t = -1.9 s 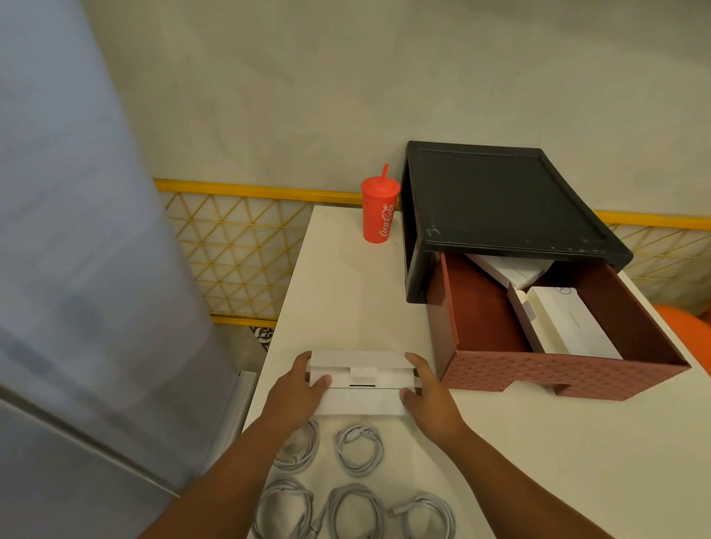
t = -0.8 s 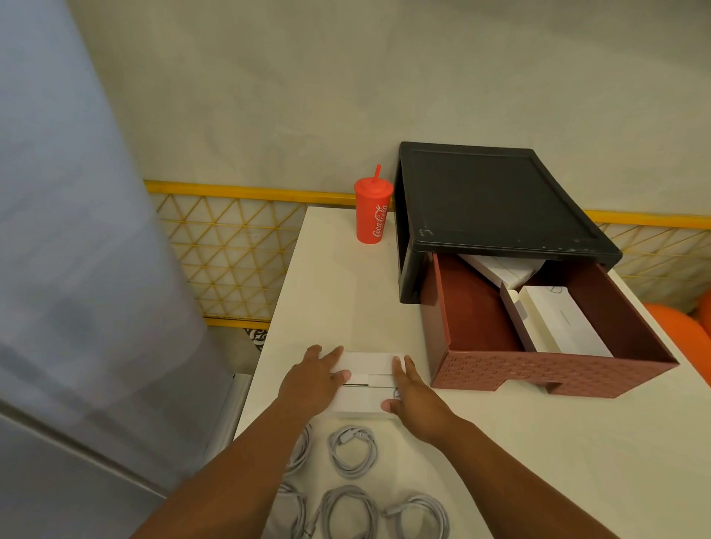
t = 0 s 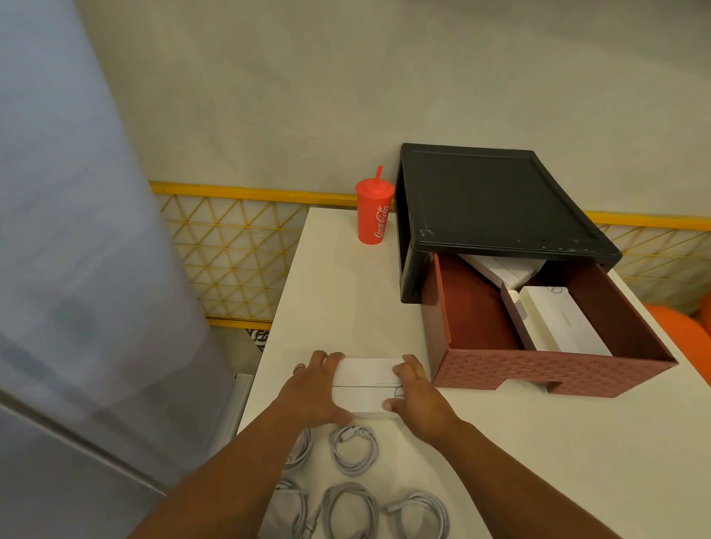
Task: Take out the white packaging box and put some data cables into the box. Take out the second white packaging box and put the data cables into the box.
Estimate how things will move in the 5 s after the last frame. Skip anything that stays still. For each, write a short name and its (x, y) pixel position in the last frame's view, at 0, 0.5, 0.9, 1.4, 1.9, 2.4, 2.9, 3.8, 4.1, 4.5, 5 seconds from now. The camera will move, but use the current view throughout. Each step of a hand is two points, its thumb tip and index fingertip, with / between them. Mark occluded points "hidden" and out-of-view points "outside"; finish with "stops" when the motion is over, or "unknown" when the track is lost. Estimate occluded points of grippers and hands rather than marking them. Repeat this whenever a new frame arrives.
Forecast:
white packaging box with green line: (364, 387) (358, 340) (401, 311) (467, 294) (515, 296) (481, 313) (471, 311) (459, 314) (460, 314) (469, 313) (468, 316)
white packaging box with round seal: (558, 322) (558, 322) (558, 322) (558, 322) (558, 322) (558, 322) (558, 322) (558, 322) (558, 322) (554, 316) (537, 311)
left hand: (357, 418)/(342, 355) (350, 384)/(328, 325) (412, 337)/(412, 322) (482, 301)/(462, 282) (492, 281)/(464, 262) (483, 332)/(439, 289) (489, 321)/(442, 288) (459, 333)/(442, 279) (458, 335)/(439, 278) (464, 334)/(439, 280) (483, 318)/(445, 280)
right hand: (384, 400)/(390, 364) (374, 370)/(405, 302) (378, 316)/(427, 246) (481, 269)/(473, 262) (525, 291)/(525, 291) (480, 311)/(479, 320) (471, 309)/(468, 313) (460, 326)/(461, 321) (461, 318)/(468, 323) (522, 333)/(532, 324) (547, 293)/(543, 294)

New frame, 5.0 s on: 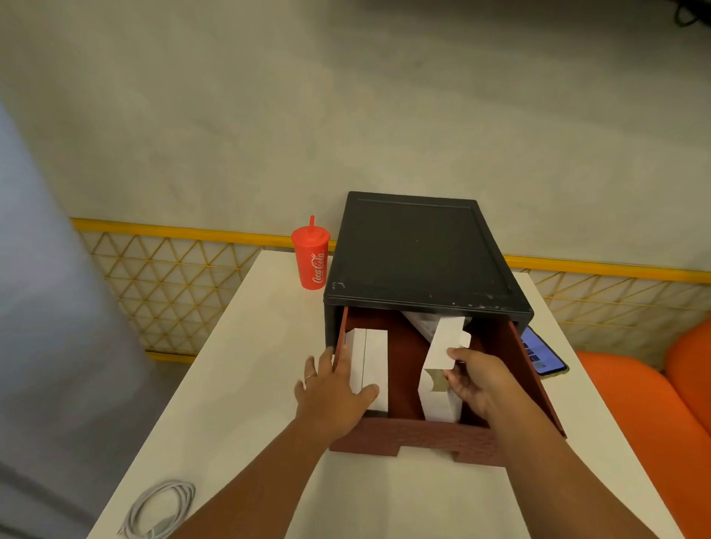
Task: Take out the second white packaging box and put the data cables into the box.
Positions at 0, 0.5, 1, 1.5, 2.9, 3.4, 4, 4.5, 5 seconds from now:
white packaging box with round seal: (443, 370) (404, 343) (319, 330) (223, 370) (216, 418) (211, 419) stops
coiled grey data cable: (222, 514) (222, 514) (222, 514) (222, 514) (222, 514) (222, 514) (226, 526) (231, 421) (251, 435)
left hand: (376, 379)/(346, 336) (393, 359)/(364, 300) (283, 339)/(251, 286) (188, 377)/(178, 338) (197, 444)/(172, 386) (195, 449)/(164, 397) stops
right hand: (444, 354)/(444, 354) (418, 326)/(416, 326) (383, 317)/(407, 283) (288, 374)/(301, 326) (272, 451)/(281, 390) (257, 473)/(275, 431) (242, 504)/(241, 501) (246, 422)/(239, 394) (259, 431)/(254, 420)

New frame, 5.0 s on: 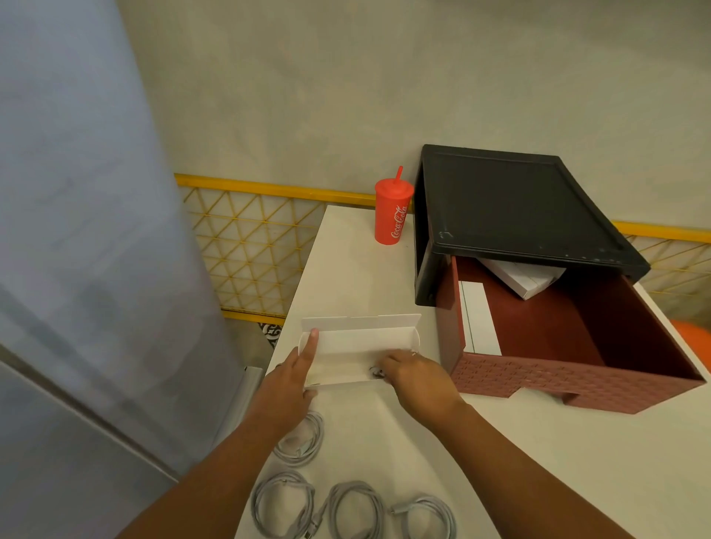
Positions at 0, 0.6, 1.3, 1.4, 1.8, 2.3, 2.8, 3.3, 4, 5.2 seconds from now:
coiled grey data cable: (427, 519) (427, 519) (430, 527) (427, 512) (384, 380) (335, 367) stops
coiled grey data cable: (355, 511) (355, 511) (355, 511) (355, 511) (355, 511) (355, 511) (355, 511) (355, 511) (364, 476) (366, 358)
left hand: (318, 384)/(310, 334) (317, 387)/(312, 332) (316, 383)/(307, 328) (316, 384)/(307, 327) (315, 384)/(306, 329) (317, 386)/(313, 331) (317, 382)/(309, 321) (318, 386)/(311, 330) (316, 381)/(309, 324) (317, 386)/(323, 341)
right hand: (389, 368)/(377, 359) (407, 400)/(388, 382) (426, 501)/(413, 492) (426, 487)/(416, 481) (391, 377)/(385, 360) (346, 360)/(341, 354) (345, 369)/(347, 375) (348, 417)/(341, 407) (369, 446)/(356, 438) (380, 358)/(376, 349)

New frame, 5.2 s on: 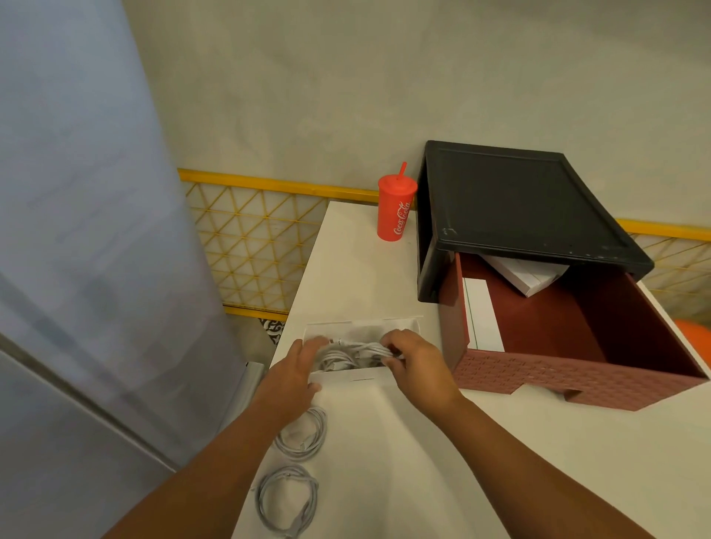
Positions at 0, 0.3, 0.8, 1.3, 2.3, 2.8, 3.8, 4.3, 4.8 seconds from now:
white packaging box with round seal: (361, 353) (361, 358) (361, 361) (363, 365) (363, 370) (366, 367) (361, 346) (364, 328) (382, 311)
coiled grey data cable: (369, 353) (363, 351) (372, 353) (367, 351) (347, 364) (357, 350) hidden hidden hidden
left hand: (320, 381)/(326, 337) (322, 383)/(321, 360) (340, 385)/(337, 356) (330, 354)/(338, 355) (331, 358)/(324, 378) (317, 363)/(320, 364) (320, 349)/(320, 336) (323, 328)/(321, 303) (332, 287)/(328, 278)
right hand: (384, 354)/(380, 345) (378, 353)/(376, 346) (394, 344)/(388, 339) (381, 349)/(381, 339) (362, 361)/(341, 348) (423, 367)/(408, 350) (402, 340)/(403, 328) (412, 317)/(411, 306) (435, 282)/(433, 273)

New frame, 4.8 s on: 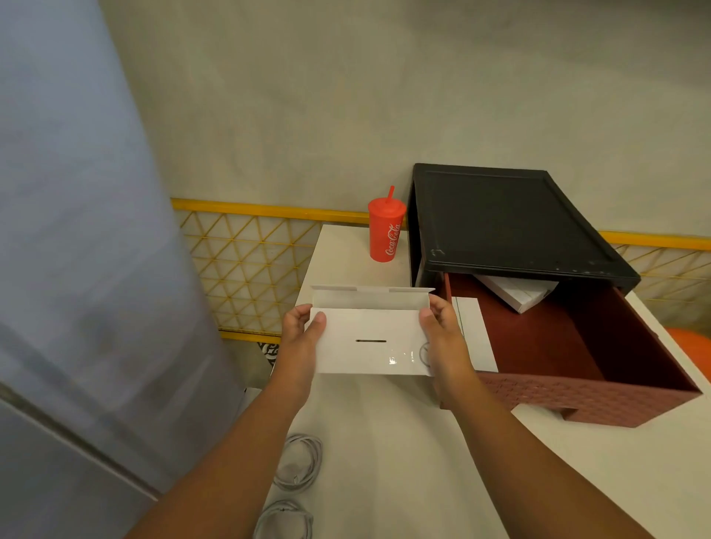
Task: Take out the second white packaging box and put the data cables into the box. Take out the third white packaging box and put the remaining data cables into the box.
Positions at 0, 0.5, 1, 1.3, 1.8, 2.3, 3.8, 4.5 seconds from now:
white packaging box with round seal: (371, 336) (386, 335) (386, 330) (388, 327) (391, 331) (412, 327) (559, 328) (522, 337)
left hand: (321, 313)/(317, 305) (328, 301)/(341, 298) (362, 314)/(337, 295) (373, 313)/(341, 290) (378, 328)/(345, 293) (380, 299)/(362, 277) (518, 330)/(500, 309) (489, 371)/(495, 332)
right hand: (422, 305)/(420, 296) (444, 303)/(432, 305) (396, 323)/(416, 291) (399, 320)/(428, 282) (408, 327)/(420, 295) (449, 295)/(465, 277) (543, 321)/(542, 327) (511, 340)/(514, 338)

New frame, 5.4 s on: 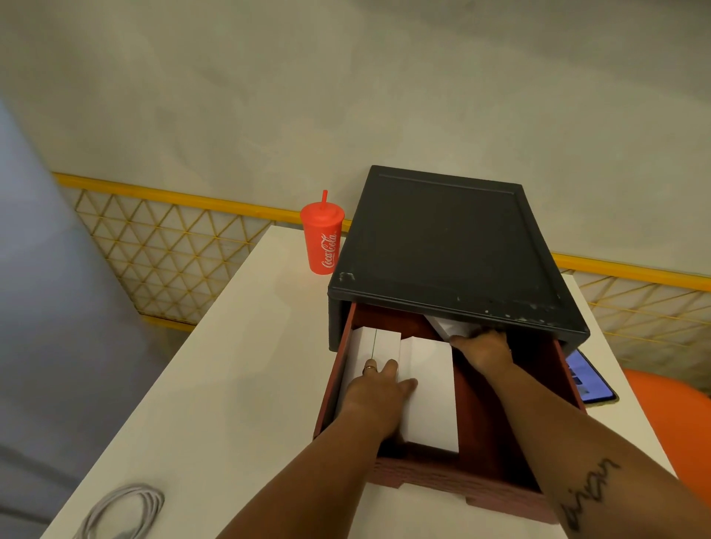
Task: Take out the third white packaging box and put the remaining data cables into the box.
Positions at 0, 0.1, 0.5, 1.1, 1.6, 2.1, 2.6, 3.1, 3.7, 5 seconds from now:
white packaging box: (453, 328) (453, 327) (460, 327) (453, 341) (433, 379) (328, 372) (204, 424) (212, 444) (201, 422) (196, 430)
coiled grey data cable: (122, 515) (122, 515) (122, 515) (122, 515) (122, 515) (122, 515) (122, 515) (122, 515) (116, 526) (219, 440)
left hand: (391, 415)/(409, 375) (393, 418)/(410, 375) (394, 421)/(411, 375) (399, 434)/(411, 371) (393, 328)/(382, 343) (252, 389)/(264, 326) (132, 423)/(136, 377) (141, 461)/(155, 387) (135, 454)/(140, 390) (138, 459)/(142, 403)
right hand: (449, 336)/(477, 328) (448, 335)/(477, 324) (454, 334)/(477, 334) (452, 351)/(478, 342) (477, 404)/(477, 407) (375, 434)/(394, 354) (240, 472)/(259, 376) (254, 479)/(266, 407) (147, 538)/(127, 507) (237, 441)/(235, 438)

